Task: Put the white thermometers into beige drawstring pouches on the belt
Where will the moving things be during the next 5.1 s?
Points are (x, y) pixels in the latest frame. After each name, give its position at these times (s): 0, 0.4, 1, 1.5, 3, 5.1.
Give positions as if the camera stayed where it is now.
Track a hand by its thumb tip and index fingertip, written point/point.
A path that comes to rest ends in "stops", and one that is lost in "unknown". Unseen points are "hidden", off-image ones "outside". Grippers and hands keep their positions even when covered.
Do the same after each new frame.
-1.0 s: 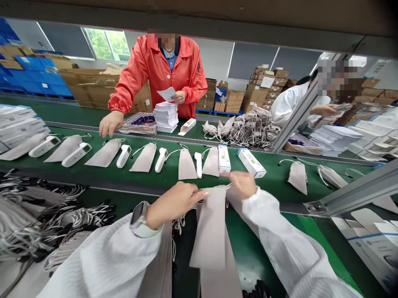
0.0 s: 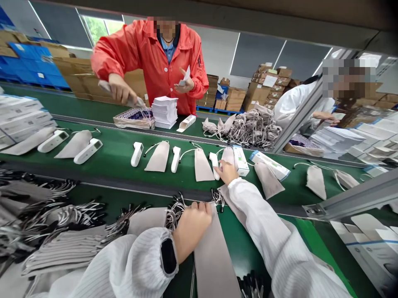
white thermometer: (215, 165) (235, 154) (278, 145) (285, 145) (242, 164) hidden
beige drawstring pouch: (235, 205) (235, 205) (253, 217) (266, 224) (252, 237) (252, 267)
left hand: (198, 214)/(204, 214) (224, 200)/(221, 203) (235, 190)/(232, 187) (258, 239)/(252, 210) (234, 191)/(233, 197) (229, 219)/(228, 221)
right hand: (216, 167)/(219, 162) (236, 158)/(238, 150) (273, 150)/(280, 138) (279, 150)/(286, 138) (248, 153)/(247, 145) unknown

